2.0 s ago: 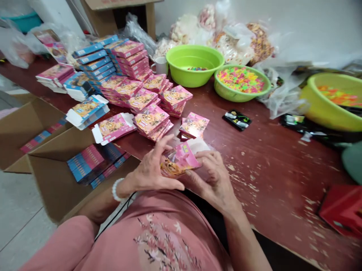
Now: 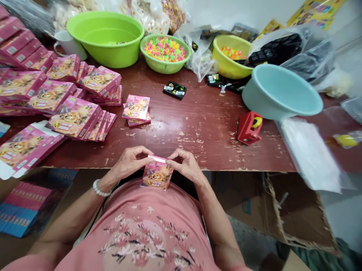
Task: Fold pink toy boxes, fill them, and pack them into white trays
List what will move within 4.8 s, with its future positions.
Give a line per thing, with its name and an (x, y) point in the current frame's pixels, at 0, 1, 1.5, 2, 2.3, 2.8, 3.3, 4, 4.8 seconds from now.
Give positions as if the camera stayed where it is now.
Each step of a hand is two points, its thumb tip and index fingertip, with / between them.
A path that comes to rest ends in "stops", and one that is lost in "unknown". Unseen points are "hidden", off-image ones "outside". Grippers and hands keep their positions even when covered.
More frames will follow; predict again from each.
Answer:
pink toy box: (158, 173) (158, 173) (159, 172) (159, 171) (156, 172) (162, 173) (156, 147) (160, 148) (155, 142)
black tray of toys: (175, 90) (175, 90) (175, 90) (175, 90) (175, 90) (175, 90) (175, 90) (174, 89) (183, 132)
left hand: (154, 158)/(152, 157) (155, 161)/(153, 161) (155, 159)/(154, 160) (154, 159)/(153, 159) (154, 165)/(155, 163) (158, 169)/(163, 164) (135, 149)/(138, 144) (158, 164)/(155, 132) (154, 155)/(151, 130)
right hand: (165, 161)/(169, 161) (241, 137)/(240, 134) (255, 130)/(258, 135) (229, 144)/(227, 148) (163, 167)/(166, 158) (162, 166)/(169, 157) (188, 144)/(186, 142) (170, 98)/(177, 81) (181, 143)/(186, 122)

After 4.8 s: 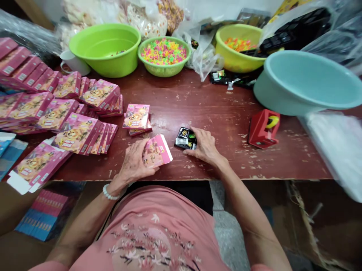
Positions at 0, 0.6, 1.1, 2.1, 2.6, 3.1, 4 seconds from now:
pink toy box: (156, 151) (154, 151) (163, 154) (152, 161) (153, 183) (155, 187) (156, 188)
black tray of toys: (186, 139) (179, 142) (178, 155) (156, 155) (153, 174) (156, 173) hidden
left hand: (156, 165)/(151, 140) (155, 166)/(151, 138) (159, 168)/(161, 139) (149, 166)/(148, 157) (147, 184)/(139, 168) (150, 175)/(146, 165) (151, 173)/(152, 176)
right hand: (184, 150)/(189, 127) (178, 157)/(183, 129) (172, 170)/(172, 139) (174, 166)/(181, 150) (166, 181)/(167, 167) (169, 173)/(170, 168) (167, 176)/(168, 176)

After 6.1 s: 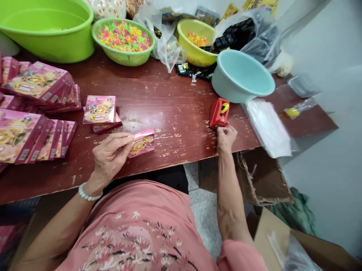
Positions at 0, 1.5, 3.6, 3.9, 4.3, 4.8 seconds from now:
pink toy box: (141, 143) (145, 175) (93, 97) (97, 97) (100, 99) (71, 103)
pink toy box: outside outside outside outside outside (79, 159)
left hand: (132, 143)/(133, 139) (140, 163)/(145, 157) outside outside outside (103, 168)/(62, 139)
right hand: (219, 125)/(221, 129) (144, 155)/(151, 138) (105, 92)/(112, 90) (112, 101)/(119, 91) (112, 98)/(123, 92) (89, 100)/(93, 97)

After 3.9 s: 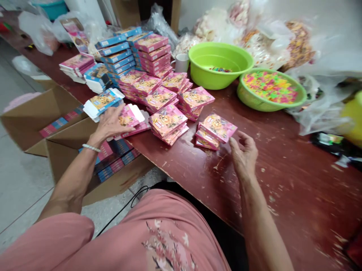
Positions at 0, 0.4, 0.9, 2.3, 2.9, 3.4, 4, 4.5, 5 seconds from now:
pink toy box: (219, 127) (215, 127) (209, 127) (222, 130) (213, 131) stops
pink toy box: (126, 118) (127, 124) (187, 164) (243, 206) (238, 210) (241, 224) (233, 238) (232, 226) (231, 215)
left hand: (134, 128)/(125, 105) (138, 142)/(126, 106) (190, 182)/(190, 146) (234, 139)/(221, 118) (230, 217)/(227, 202) (221, 253)/(250, 244) (211, 263)/(250, 244) (221, 248)/(249, 226) (232, 217)/(227, 215)
right hand: (229, 137)/(237, 131) (226, 133)/(234, 131) (224, 132)/(224, 130) (262, 203)/(259, 188) (252, 207)/(266, 204) (246, 224)/(253, 231) outside/(210, 241) (224, 242)/(217, 229) (238, 213)/(247, 205)

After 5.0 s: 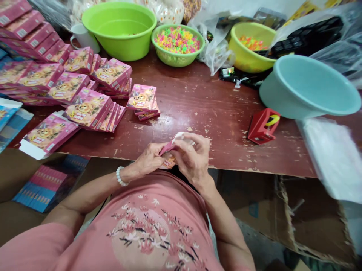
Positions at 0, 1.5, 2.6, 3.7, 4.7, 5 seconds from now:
pink toy box: (169, 153) (172, 155) (168, 163) (171, 169) stops
left hand: (175, 155)/(175, 156) (166, 146)/(162, 152) (165, 148)/(165, 143) (170, 152)/(168, 156) (170, 154)/(169, 154) (169, 154)/(169, 153)
right hand: (176, 149)/(178, 140) (188, 147)/(181, 148) (183, 151)/(183, 147) (184, 157)/(184, 159) (272, 130)/(274, 135) unknown

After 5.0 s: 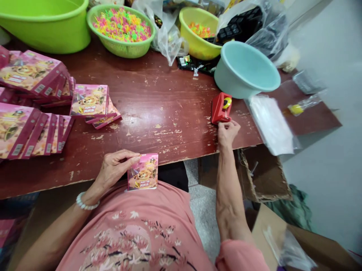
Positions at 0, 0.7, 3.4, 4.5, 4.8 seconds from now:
pink toy box: (143, 172) (139, 175) (141, 137) (134, 135) (135, 134)
small clear packet: (196, 72) (196, 72) (194, 71) (187, 123) (180, 123)
left hand: (139, 158)/(139, 157) (133, 168)/(138, 162) (132, 147)/(139, 132) (134, 145)/(132, 129) (144, 146)/(133, 124)

